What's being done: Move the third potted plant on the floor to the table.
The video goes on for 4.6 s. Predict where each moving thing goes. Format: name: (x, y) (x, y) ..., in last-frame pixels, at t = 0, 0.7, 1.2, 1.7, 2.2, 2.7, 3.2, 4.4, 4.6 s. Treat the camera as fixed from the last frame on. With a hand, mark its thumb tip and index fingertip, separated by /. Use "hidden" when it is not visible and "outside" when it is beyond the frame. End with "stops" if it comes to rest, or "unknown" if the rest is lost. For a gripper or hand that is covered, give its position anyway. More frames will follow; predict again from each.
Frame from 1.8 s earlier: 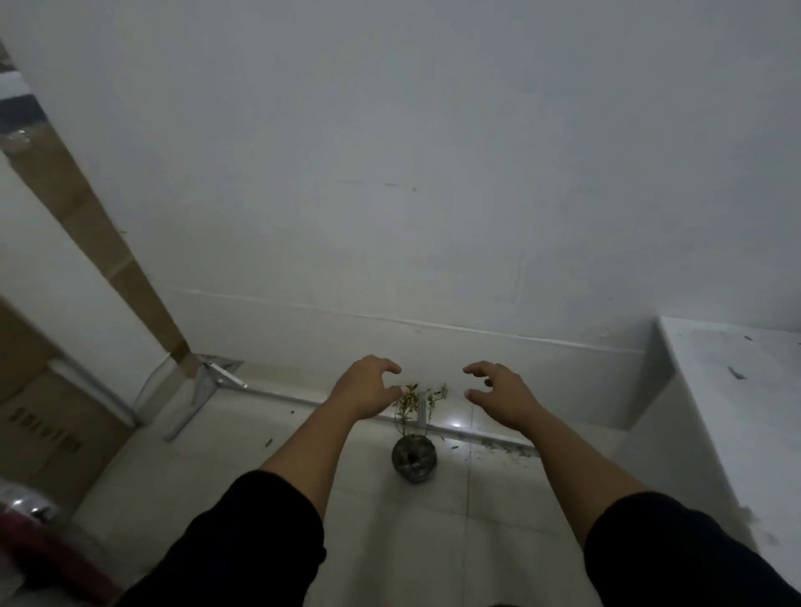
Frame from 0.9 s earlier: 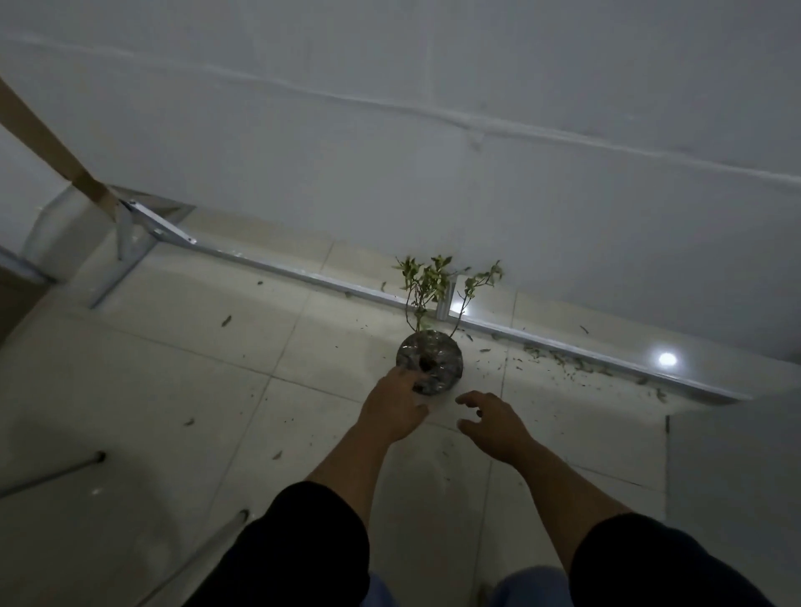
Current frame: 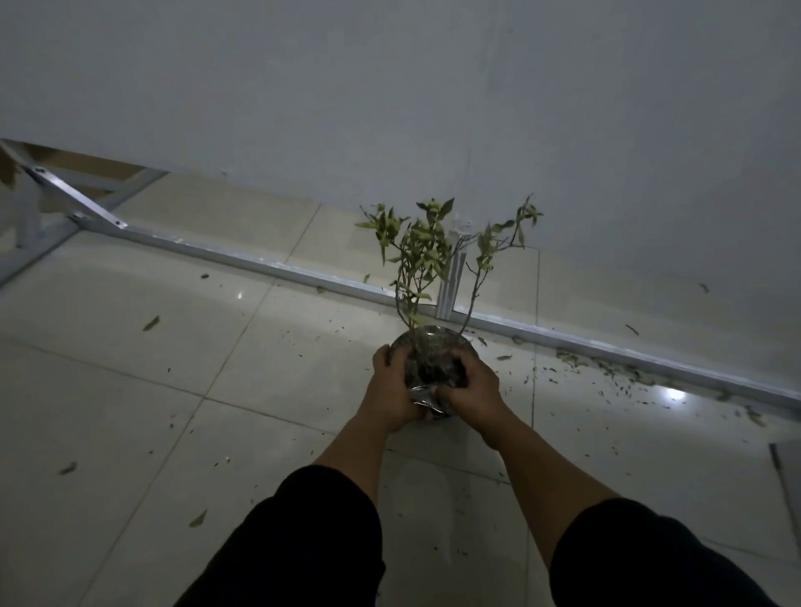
tall leafy plant in black pot: (432, 364) (456, 343) hidden hidden hidden hidden hidden hidden hidden
left hand: (436, 416)/(410, 340) (462, 408)/(430, 308) unknown
right hand: (432, 392)/(439, 354) (471, 370)/(468, 326) unknown

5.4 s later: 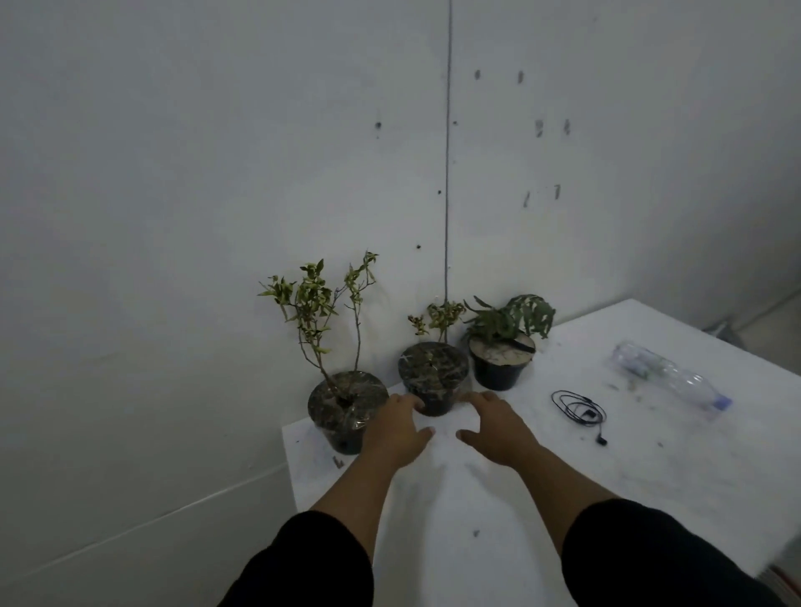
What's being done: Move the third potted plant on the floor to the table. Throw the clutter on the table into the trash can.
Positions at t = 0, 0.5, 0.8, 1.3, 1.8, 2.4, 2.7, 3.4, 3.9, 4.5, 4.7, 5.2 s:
coiled black cable: (579, 409) (579, 409) (579, 409) (579, 409) (588, 410) (625, 401) (733, 425) outside outside outside outside hidden
clear plastic bottle with blue cap: (670, 375) (670, 375) (670, 375) (670, 375) (653, 369) (668, 378) (772, 400) outside outside outside outside outside
left hand: (434, 425)/(420, 402) (544, 452)/(529, 424) (607, 428)/(587, 406) (637, 421)/(603, 399) (604, 434)/(600, 407) (640, 427)/(646, 408) (731, 438)/(736, 417) outside outside outside/(765, 594) outside outside
right hand: (454, 431)/(462, 394) (563, 463)/(568, 426) (631, 431)/(628, 399) (685, 397)/(688, 371) (702, 410)/(683, 380) (729, 409)/(718, 384) outside outside outside outside outside outside

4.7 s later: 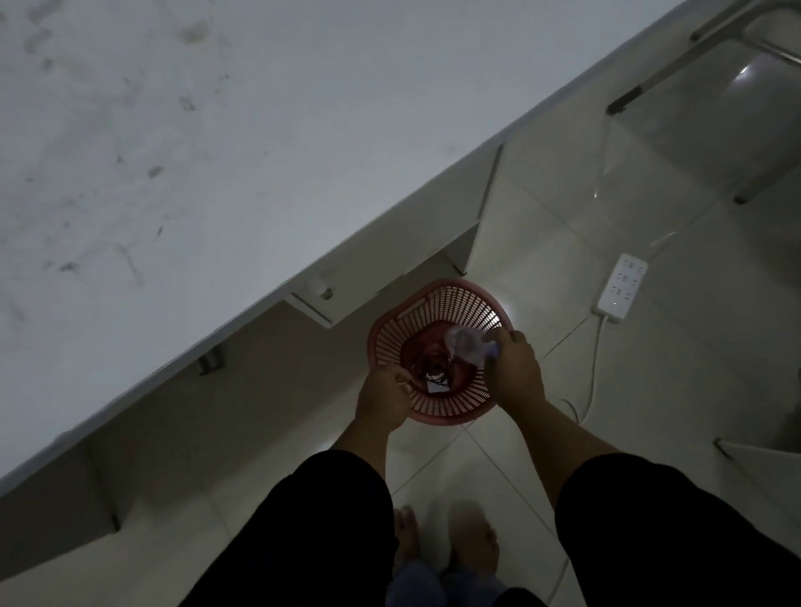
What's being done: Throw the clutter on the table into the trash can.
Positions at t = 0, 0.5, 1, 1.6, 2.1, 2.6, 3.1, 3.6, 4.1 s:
clear plastic bottle with blue cap: (469, 345) (440, 378) stops
small yellow glue stick: outside outside outside outside outside outside (518, 298) (471, 374) (455, 363)
left hand: (399, 391)/(407, 378) (434, 365)/(446, 349) outside outside outside outside (408, 371)/(420, 331) (421, 394)/(421, 372) (414, 371)/(417, 358)
right hand: (485, 359)/(490, 337) (526, 345)/(515, 317) outside outside outside outside (531, 346)/(540, 310) (474, 381)/(483, 379) (472, 378)/(472, 373)

